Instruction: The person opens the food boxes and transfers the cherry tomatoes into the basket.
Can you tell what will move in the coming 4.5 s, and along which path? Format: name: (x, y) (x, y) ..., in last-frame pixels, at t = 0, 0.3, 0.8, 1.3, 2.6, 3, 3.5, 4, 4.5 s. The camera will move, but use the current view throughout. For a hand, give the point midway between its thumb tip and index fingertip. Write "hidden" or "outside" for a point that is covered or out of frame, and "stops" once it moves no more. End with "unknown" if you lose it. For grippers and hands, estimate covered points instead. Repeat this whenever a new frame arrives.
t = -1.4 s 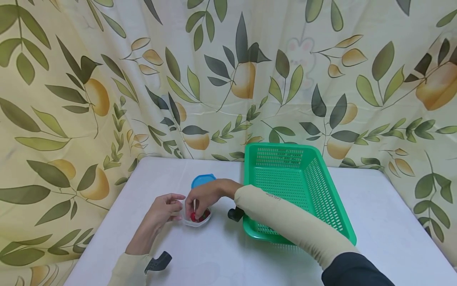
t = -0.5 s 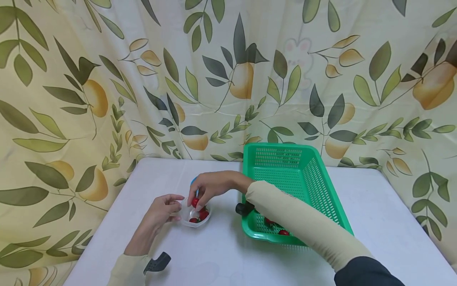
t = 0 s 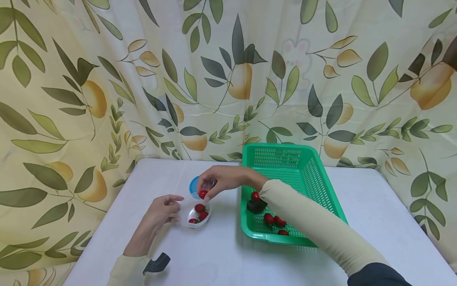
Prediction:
red cherry tomato: (203, 194) (210, 191) (220, 188) (233, 186) (259, 185) (264, 186) (267, 190) (270, 202) (270, 202)
right hand: (209, 197) (216, 194) (227, 190) (238, 188) (266, 188) (271, 190) (274, 190) (263, 188) (240, 191)

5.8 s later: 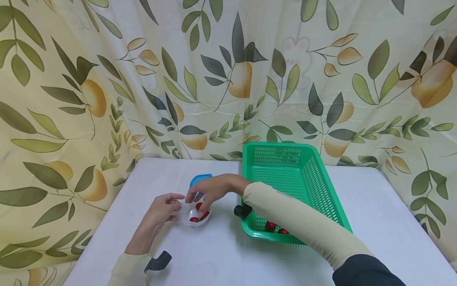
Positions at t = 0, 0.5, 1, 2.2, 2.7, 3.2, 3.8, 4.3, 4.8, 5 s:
red cherry tomato: (199, 207) (197, 210) (195, 213) (193, 215) (196, 212) (202, 205) (212, 201) (221, 196) (234, 193) (239, 192)
right hand: (201, 208) (199, 213) (201, 212) (200, 217) (203, 214) (209, 209) (218, 204) (227, 200) (240, 197) (245, 195)

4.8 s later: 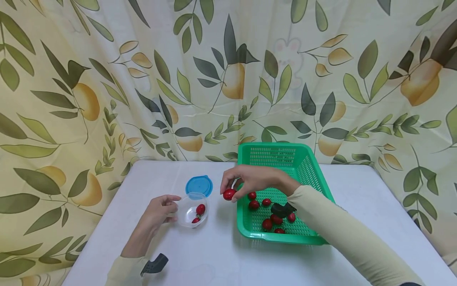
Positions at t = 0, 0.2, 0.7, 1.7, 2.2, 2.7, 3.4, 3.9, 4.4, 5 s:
red cherry tomato: (229, 194) (234, 192) (246, 190) (265, 187) (260, 218) stops
red cherry tomato: (201, 209) (201, 209) (201, 209) (201, 209) (201, 209) (201, 209) (201, 209) (201, 209) (201, 209) (187, 219)
right hand: (235, 197) (240, 196) (252, 193) (271, 190) (269, 188) (251, 191) (223, 193) (206, 200) (197, 211) (199, 220)

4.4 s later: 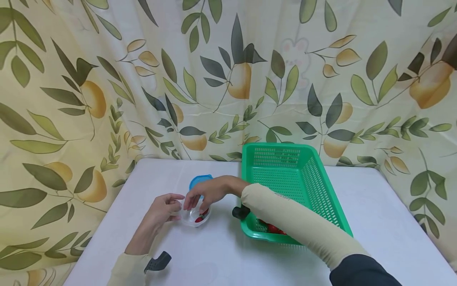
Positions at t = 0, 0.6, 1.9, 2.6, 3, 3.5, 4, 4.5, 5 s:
red cherry tomato: (204, 212) (192, 218) (193, 211) (204, 203) (214, 199) (228, 195) (242, 192) (253, 191) (263, 188)
right hand: (201, 211) (203, 219) (201, 213) (210, 207) (220, 202) (234, 197) (248, 195) (260, 194) (269, 191)

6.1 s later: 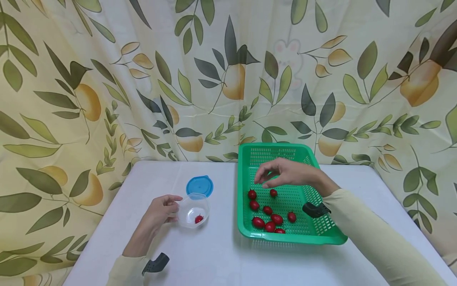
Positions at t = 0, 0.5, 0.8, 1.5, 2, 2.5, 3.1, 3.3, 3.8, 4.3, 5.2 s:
red cherry tomato: (199, 219) (199, 219) (199, 219) (199, 219) (199, 219) (199, 219) (193, 219) (190, 218) (191, 219) (193, 211) (202, 201)
right hand: (268, 185) (247, 189) (234, 190) (210, 201) (200, 207) (199, 216) (201, 221) (199, 220) (198, 220) (200, 212) (208, 204)

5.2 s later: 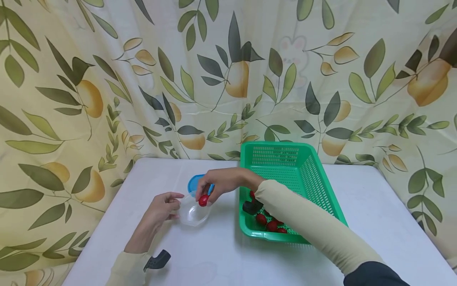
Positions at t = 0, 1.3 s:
red cherry tomato: (204, 200) (233, 191)
right hand: (210, 203) (239, 193)

